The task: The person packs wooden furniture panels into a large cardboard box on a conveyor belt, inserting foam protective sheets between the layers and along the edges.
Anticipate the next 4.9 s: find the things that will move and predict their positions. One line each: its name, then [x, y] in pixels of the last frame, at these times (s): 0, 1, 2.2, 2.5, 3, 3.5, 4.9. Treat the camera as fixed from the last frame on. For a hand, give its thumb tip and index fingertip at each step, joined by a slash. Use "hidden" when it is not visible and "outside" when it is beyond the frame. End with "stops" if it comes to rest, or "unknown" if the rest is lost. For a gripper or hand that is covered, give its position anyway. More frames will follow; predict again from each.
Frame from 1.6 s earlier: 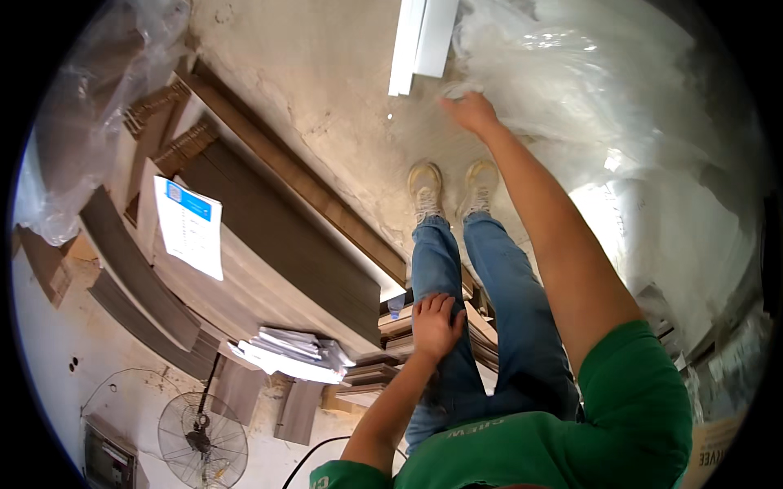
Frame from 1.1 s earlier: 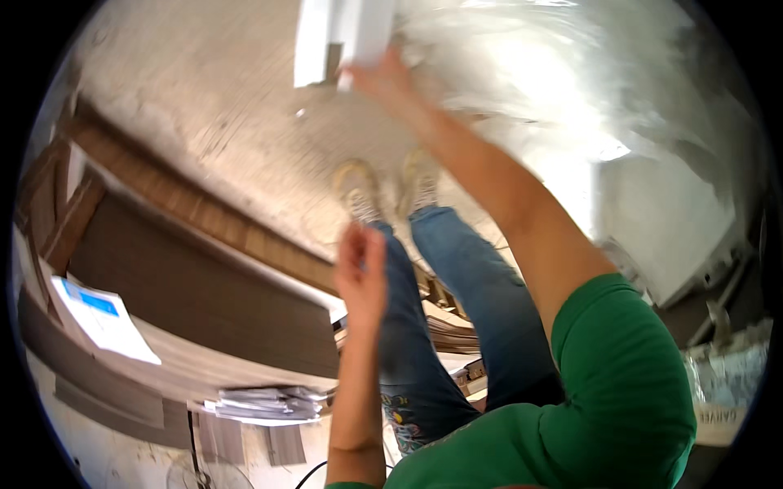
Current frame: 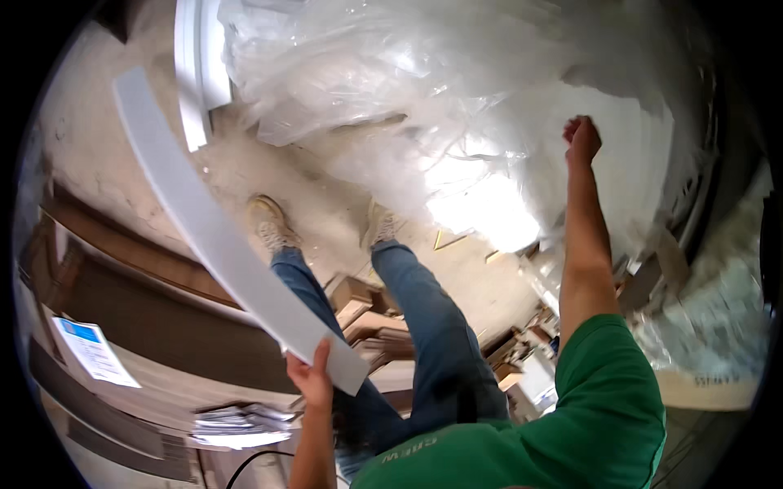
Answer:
long white foam strip: [218, 244] [237, 253] [108, 474] [113, 452] [115, 429] [108, 418] [88, 455]
thin rectangular white foam sheet: hidden hidden [72, 275] [188, 281] [286, 303] [290, 317] [193, 360]
left hand: [322, 343]/[309, 338] [351, 336]/[338, 332] [147, 390]/[120, 360] [125, 423]/[121, 410] [136, 424]/[139, 404] [137, 424]/[138, 403] [116, 421]/[106, 415]
right hand: [578, 118]/[571, 114] [494, 150]/[485, 138] [76, 428]/[73, 421] outside [445, 19]/[451, 18] [521, 48]/[527, 47] [470, 23]/[488, 0]

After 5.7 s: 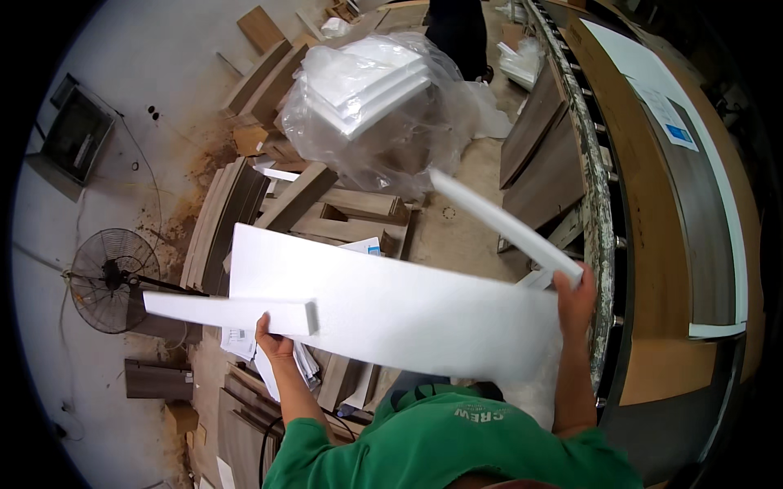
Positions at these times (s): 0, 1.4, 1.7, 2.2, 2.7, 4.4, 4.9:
long white foam strip: [230, 313] [223, 151] [195, 195] [216, 178] [264, 175] [233, 161] [232, 178]
thin rectangular white foam sheet: [391, 312] [338, 152] [327, 186] [331, 164] [368, 150] [347, 123] [345, 132]
short narrow white foam stick: [504, 225] [368, 129] hidden hidden hidden hidden hidden
left hand: [267, 315]/[270, 305] [257, 159]/[258, 157] [218, 194]/[221, 195] [235, 174]/[237, 178] [296, 167]/[297, 171] [244, 151]/[245, 153] [242, 168]/[245, 167]
right hand: [558, 273]/[564, 266] [408, 95]/[404, 103] [437, 116]/[435, 119] [423, 82]/[424, 92] [418, 76]/[430, 78] unknown

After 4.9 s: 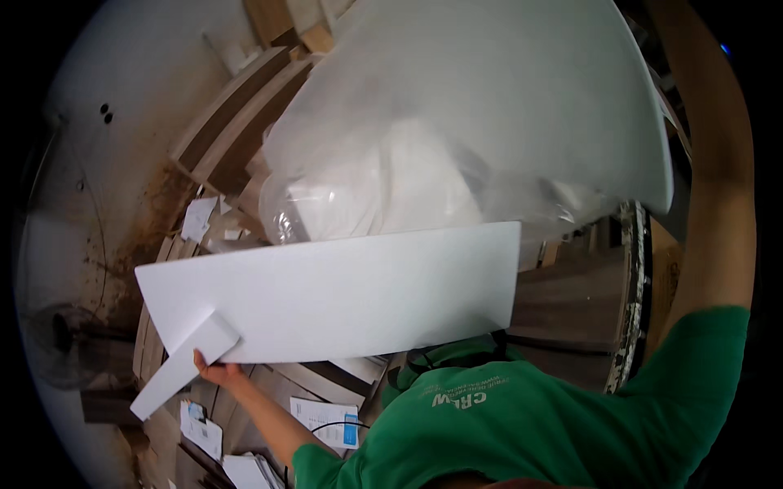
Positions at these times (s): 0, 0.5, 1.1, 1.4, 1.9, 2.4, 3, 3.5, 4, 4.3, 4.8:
long white foam strip: [184, 364] [180, 319] [240, 178] [302, 121] [404, 60] [444, 27] [462, 12] [491, 4] outside outside outside
thin rectangular white foam sheet: [336, 293] [298, 204] [367, 111] [420, 82] [473, 66] [504, 49] [510, 35] [537, 34] [538, 16] [544, 24] [551, 37]
thick square white foam slab: hidden [645, 192] [660, 184] [661, 151] [662, 117] [646, 79] [632, 56] [634, 54] [618, 61] [613, 55] [619, 66]
left hand: [194, 351]/[196, 335] [170, 325]/[171, 314] [222, 187]/[219, 184] [314, 97]/[305, 100] [403, 50]/[394, 55] [441, 21]/[436, 24] [458, 7]/[455, 9] outside/[484, 1] outside outside outside

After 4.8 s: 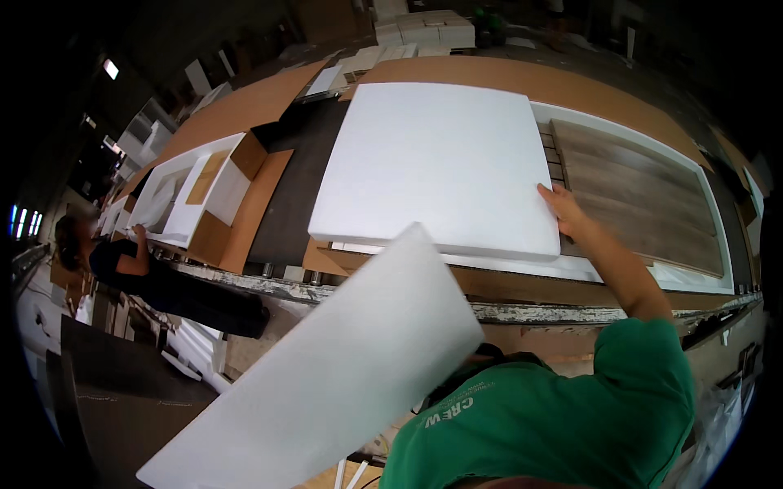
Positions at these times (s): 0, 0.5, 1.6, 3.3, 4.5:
long white foam strip: outside [195, 417] [602, 129] [606, 303] [671, 274]
thin rectangular white foam sheet: [324, 379] [364, 271] [382, 172] [364, 142] [370, 145]
thick square white foam slab: [438, 165] [519, 209] stops
left hand: outside/[211, 474] [188, 391]/[195, 367] [252, 249]/[239, 240] [233, 248]/[220, 246] [217, 285]/[199, 287]
right hand: [537, 187]/[534, 189] [572, 163]/[569, 163] [624, 198]/[624, 151] [719, 267]/[723, 277] [677, 275]/[675, 264]

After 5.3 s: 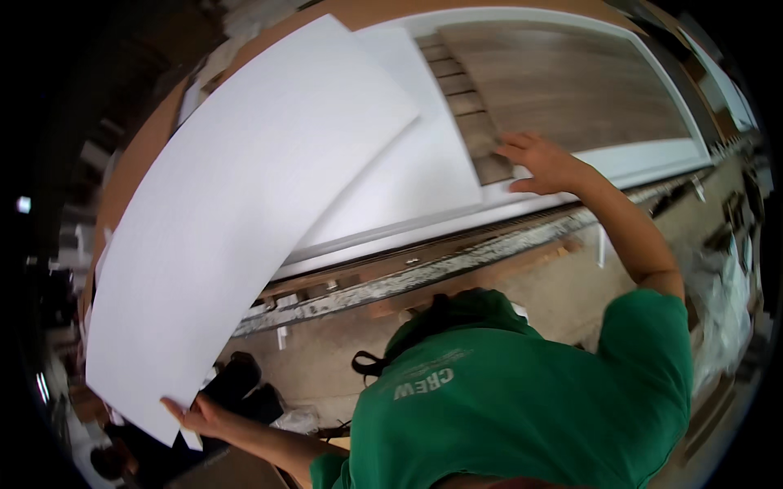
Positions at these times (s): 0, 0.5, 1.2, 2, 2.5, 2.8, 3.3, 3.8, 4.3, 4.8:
thin rectangular white foam sheet: [232, 214] [219, 189] [209, 103] [199, 153] [201, 118] [228, 101] [249, 95] [256, 86] [246, 117] [232, 167]
short narrow white foam stick: [192, 436] [157, 417] [162, 320] [514, 91] [504, 75] [528, 84] [527, 82] hidden hidden hidden
thick square white foam slab: [385, 171] [385, 171] [385, 171] [385, 171] [385, 171] [412, 121] [423, 123] [429, 126] [437, 130] [385, 125]
left hand: [161, 400]/[159, 384] [168, 328]/[165, 321] [205, 235]/[223, 204] [193, 235]/[209, 225] [205, 205]/[222, 198] [236, 181]/[261, 179] [248, 175]/[280, 174] [267, 162]/[293, 164] [239, 190]/[261, 177] [250, 221]/[274, 198]
right hand: [515, 184]/[501, 150] [344, 180]/[322, 167] [232, 200]/[225, 189] [514, 92]/[524, 85] [511, 89]/[512, 78] [521, 84]/[523, 84] [525, 84]/[532, 88] [484, 87]/[489, 70] [509, 80]/[508, 63] [347, 176]/[330, 163]

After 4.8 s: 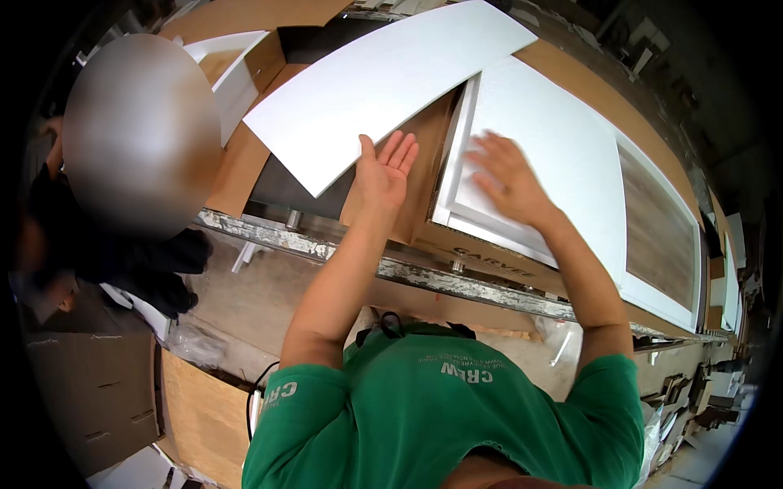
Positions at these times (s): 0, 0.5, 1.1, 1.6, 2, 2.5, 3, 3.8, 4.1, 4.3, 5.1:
thin rectangular white foam sheet: [379, 83] [360, 87] [394, 75] [378, 75] [325, 83] [317, 62] [279, 81] [510, 33] [542, 35] [566, 52] [599, 83]
thick square white foam slab: [544, 165] [554, 168] [598, 187] [597, 185] [615, 170] [579, 154] [558, 150] [582, 179] [582, 182] [589, 202] [611, 218]
left hand: [358, 139]/[388, 138] [333, 153]/[352, 151] [338, 148]/[359, 145] [316, 152]/[338, 147] [289, 151]/[314, 142] [261, 158]/[285, 147] [251, 179]/[272, 165] [489, 94]/[478, 101] [515, 97]/[512, 104] [544, 111]/[533, 116] [575, 130]/[548, 130]
right hand: [486, 174]/[480, 154] [474, 188]/[473, 185] [511, 220]/[510, 188] [547, 224]/[576, 190] [556, 157]/[585, 92] [503, 97]/[509, 40] [597, 176]/[620, 169] [619, 232]/[624, 239] [619, 244]/[621, 244] [622, 268]/[619, 278] [636, 302]/[637, 295]

